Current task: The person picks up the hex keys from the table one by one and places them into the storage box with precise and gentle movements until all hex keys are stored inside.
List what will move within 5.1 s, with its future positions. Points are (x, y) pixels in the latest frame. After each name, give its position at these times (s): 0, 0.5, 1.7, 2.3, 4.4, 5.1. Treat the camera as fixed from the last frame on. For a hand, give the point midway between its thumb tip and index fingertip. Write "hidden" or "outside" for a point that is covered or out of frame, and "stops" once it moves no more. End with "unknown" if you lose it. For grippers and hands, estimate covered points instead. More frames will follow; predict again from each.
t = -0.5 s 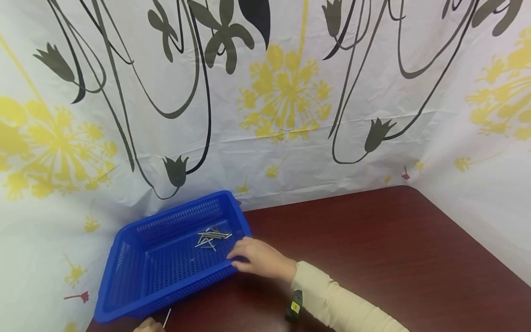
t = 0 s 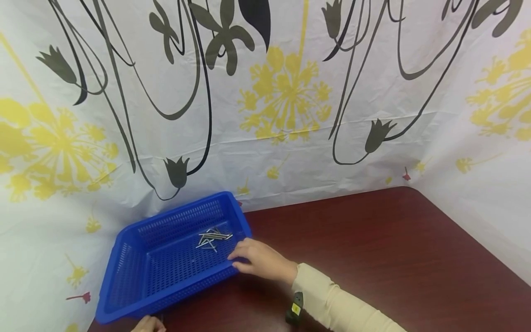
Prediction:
long silver hex key: hidden hidden hidden hidden (208, 245) (198, 251)

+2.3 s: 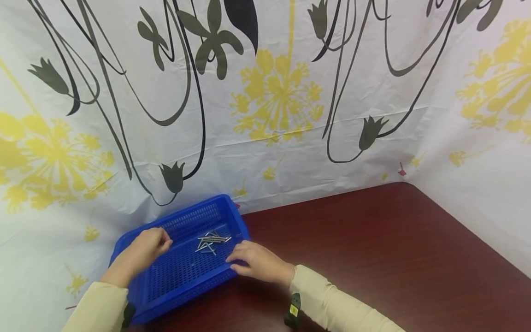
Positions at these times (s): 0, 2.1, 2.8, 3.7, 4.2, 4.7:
long silver hex key: hidden (206, 249) (196, 255) stops
left hand: (174, 245) (208, 253) (205, 248) (192, 255) (185, 276) (182, 285)
right hand: (233, 265) (233, 265) (233, 266) (202, 274) (181, 300) outside

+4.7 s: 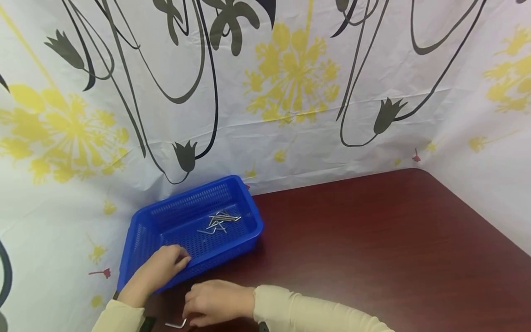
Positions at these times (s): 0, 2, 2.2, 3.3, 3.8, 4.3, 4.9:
black hex key: hidden hidden (197, 320) (206, 274) (213, 244) (205, 216) (202, 201)
right hand: (193, 321) (209, 317) (212, 315) (227, 267) (232, 235) (223, 211) (221, 197)

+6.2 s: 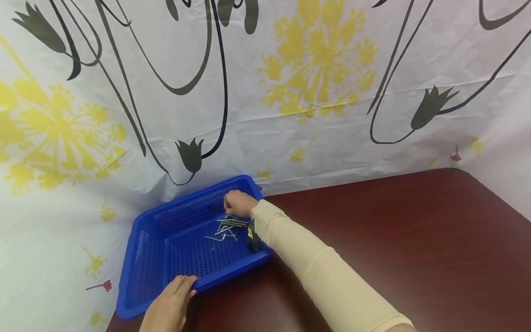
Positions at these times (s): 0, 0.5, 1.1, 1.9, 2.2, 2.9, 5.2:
black hex key: (217, 210) (224, 221) (226, 224) (228, 225) stops
right hand: (234, 210) (239, 214) (241, 220) (237, 217) (224, 210) (205, 203) (254, 264)

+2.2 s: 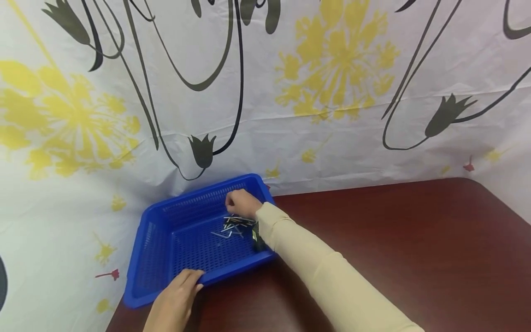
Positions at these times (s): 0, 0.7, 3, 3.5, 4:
short silver hex key: hidden hidden hidden (202, 316) (202, 295)
right hand: (233, 208) (215, 199) (263, 263) stops

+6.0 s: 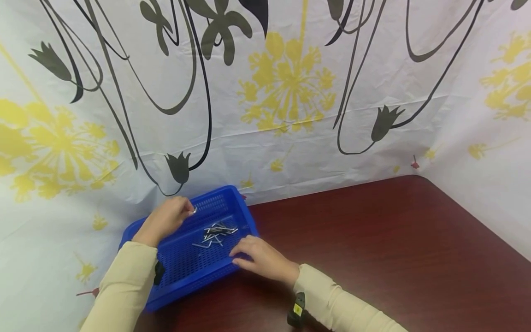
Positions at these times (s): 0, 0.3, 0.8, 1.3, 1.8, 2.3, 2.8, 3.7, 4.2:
short silver hex key: (193, 211) (197, 210) (209, 212) (214, 225) (216, 232) (215, 234) (213, 236) (208, 239) (208, 239)
left hand: (196, 213) (200, 211) (212, 214) (217, 226) (219, 232) (219, 233) (217, 234) (213, 230) (217, 221)

